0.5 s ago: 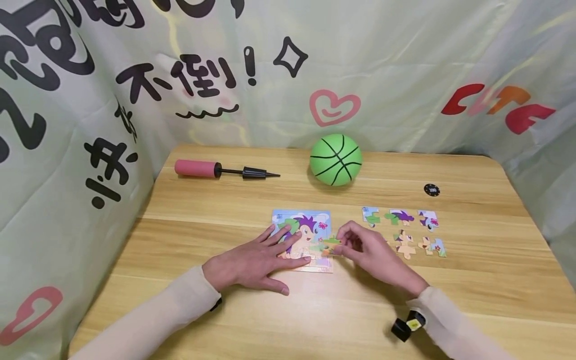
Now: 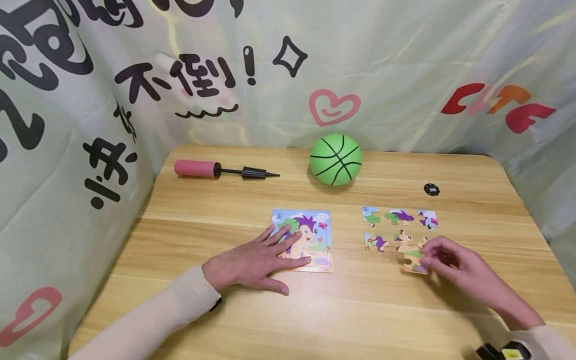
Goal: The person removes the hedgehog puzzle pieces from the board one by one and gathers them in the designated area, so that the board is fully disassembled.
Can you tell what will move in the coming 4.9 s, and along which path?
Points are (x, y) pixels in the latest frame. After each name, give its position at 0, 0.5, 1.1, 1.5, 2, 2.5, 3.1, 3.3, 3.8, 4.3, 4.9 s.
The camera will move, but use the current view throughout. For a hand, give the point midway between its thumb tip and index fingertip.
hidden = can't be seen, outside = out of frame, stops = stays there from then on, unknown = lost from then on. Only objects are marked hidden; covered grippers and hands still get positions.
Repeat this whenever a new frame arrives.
green and orange puzzle piece with purple patch: (414, 262) (443, 277) stops
peach hedgehog belly puzzle piece: (301, 257) (301, 257) (301, 257) (301, 257) (301, 257) (301, 257) (301, 257) (301, 257) (302, 258) (319, 248) (392, 255)
right hand: (427, 258) (455, 273) (453, 279) (454, 278) (452, 274) (400, 256) (326, 256) (320, 257) (316, 258) (337, 251) (411, 263)

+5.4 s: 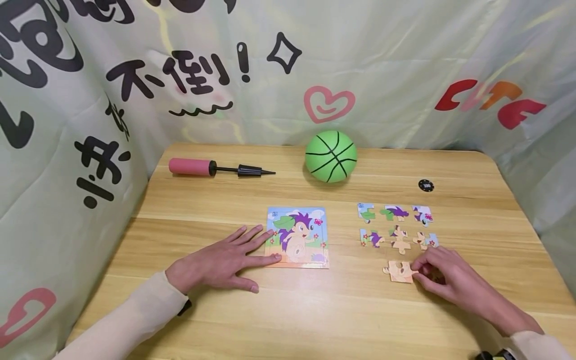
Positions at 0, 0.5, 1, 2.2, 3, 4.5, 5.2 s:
green and orange puzzle piece with red patch: (275, 253) (275, 253) (275, 253) (275, 253) (276, 255) (363, 255) (373, 270)
right hand: (418, 276) (423, 279) (422, 279) (350, 254) (292, 249) (375, 254) (383, 269)

